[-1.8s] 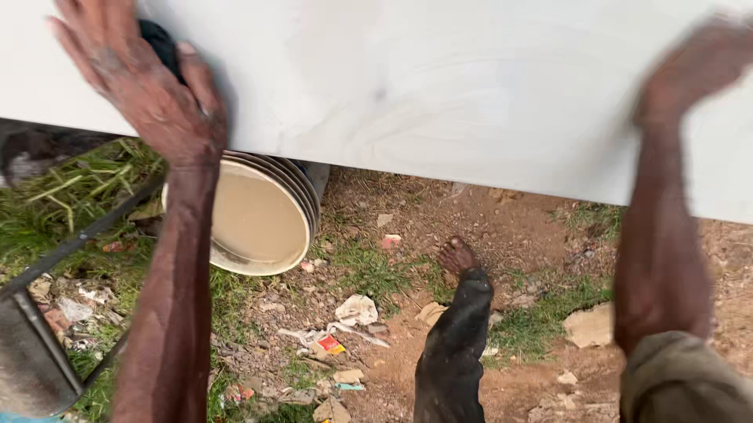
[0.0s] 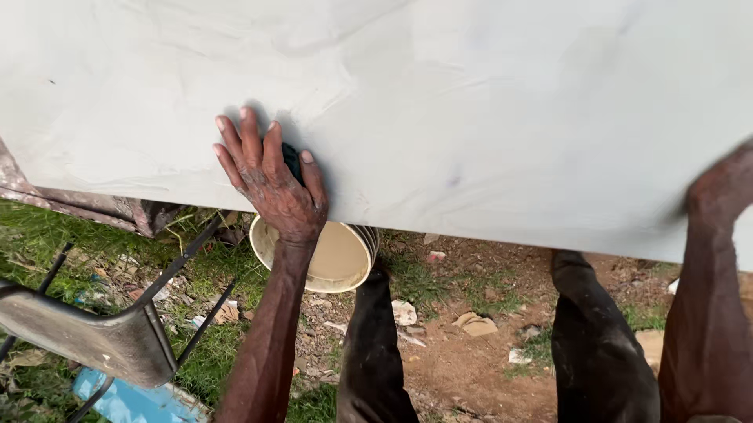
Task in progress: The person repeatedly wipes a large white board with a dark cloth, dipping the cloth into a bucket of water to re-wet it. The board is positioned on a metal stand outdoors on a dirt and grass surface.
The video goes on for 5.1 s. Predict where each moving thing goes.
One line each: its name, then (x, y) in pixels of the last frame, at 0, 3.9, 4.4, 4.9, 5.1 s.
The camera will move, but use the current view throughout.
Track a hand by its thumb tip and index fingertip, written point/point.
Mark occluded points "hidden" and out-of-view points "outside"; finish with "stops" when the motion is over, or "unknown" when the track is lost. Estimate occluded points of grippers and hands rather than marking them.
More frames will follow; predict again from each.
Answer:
dark green cloth: (291, 161) (141, 113) (136, 106) (57, 137) (112, 240)
left hand: (298, 149)/(273, 123) (168, 115)/(132, 86) (171, 107)/(114, 79) (82, 118)/outside (130, 238)/(84, 225)

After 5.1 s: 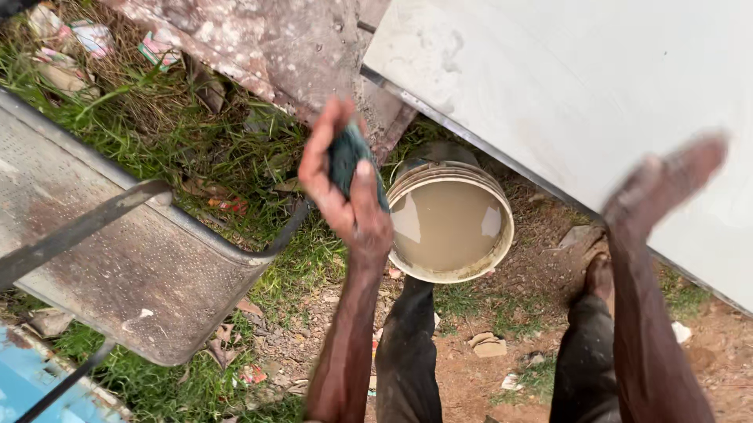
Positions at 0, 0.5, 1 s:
dark green cloth: (352, 162) (453, 286) (469, 317)
left hand: (367, 167)/(336, 135) (453, 283)/(446, 259) (469, 310)/(464, 290)
right hand: (655, 136)/(718, 108) (451, 130)/(453, 71) (519, 153)/(520, 104)

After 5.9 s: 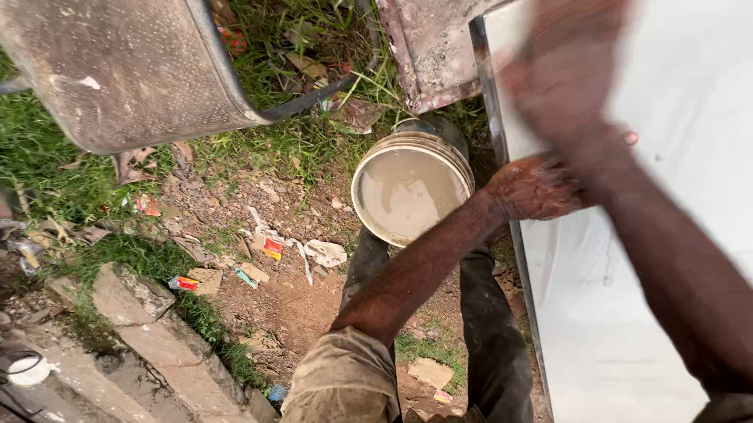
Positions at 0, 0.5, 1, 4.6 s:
left hand: (594, 191)/(628, 174) (598, 191)/(634, 179) (523, 246)/(535, 237) (528, 6)/outside

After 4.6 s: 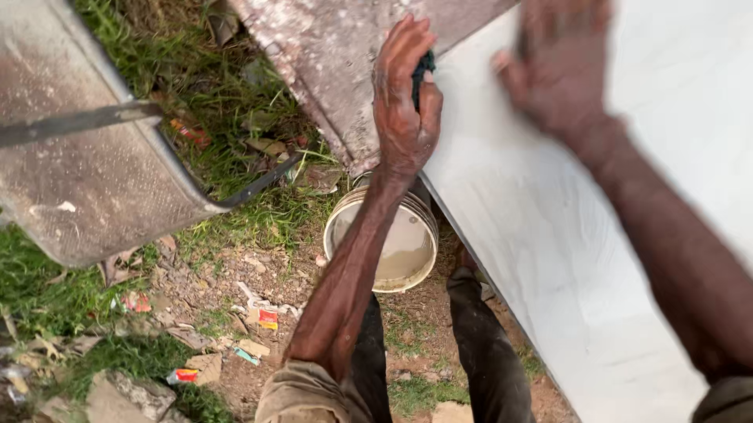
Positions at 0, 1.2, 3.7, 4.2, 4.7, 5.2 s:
dark green cloth: (422, 73) hidden (434, 94) (433, 98) (436, 99) (429, 95)
left hand: (420, 77)/(420, 43) (447, 105)/(464, 72) (444, 107)/(455, 81) (443, 114)/(454, 88) (446, 112)/(458, 85) (437, 108)/(451, 82)
right hand: (440, 103)/(457, 27) (581, 83)/(612, 55) (653, 57)/(708, 61) (716, 82)/outside (712, 109)/outside (600, 204)/(650, 230)

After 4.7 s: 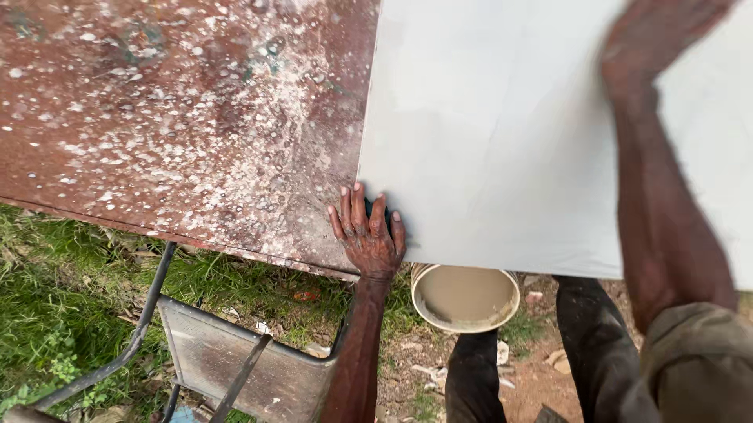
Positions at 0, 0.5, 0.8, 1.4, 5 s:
dark green cloth: (374, 211) (372, 207) (358, 209) (344, 201) (418, 206)
left hand: (389, 209)/(378, 193) (385, 207)/(376, 191) (363, 205)/(349, 187) (349, 196)/(338, 176) (434, 214)/(427, 194)
right hand: outside (598, 127)/(672, 109) (447, 188)/(476, 146) (512, 242)/(544, 208) outside

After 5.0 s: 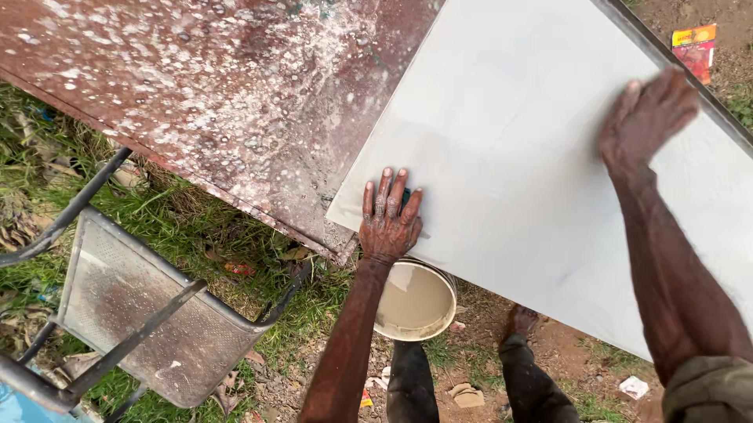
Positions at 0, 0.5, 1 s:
dark green cloth: (404, 197) (394, 201) (362, 207)
small dark sanding pad: hidden (710, 156) (683, 162)
left hand: (414, 211)/(418, 188) (404, 208)/(406, 188) (374, 208)/(367, 189)
right hand: (595, 51)/(642, 20) (673, 120)/(719, 104) (663, 149)/(716, 127)

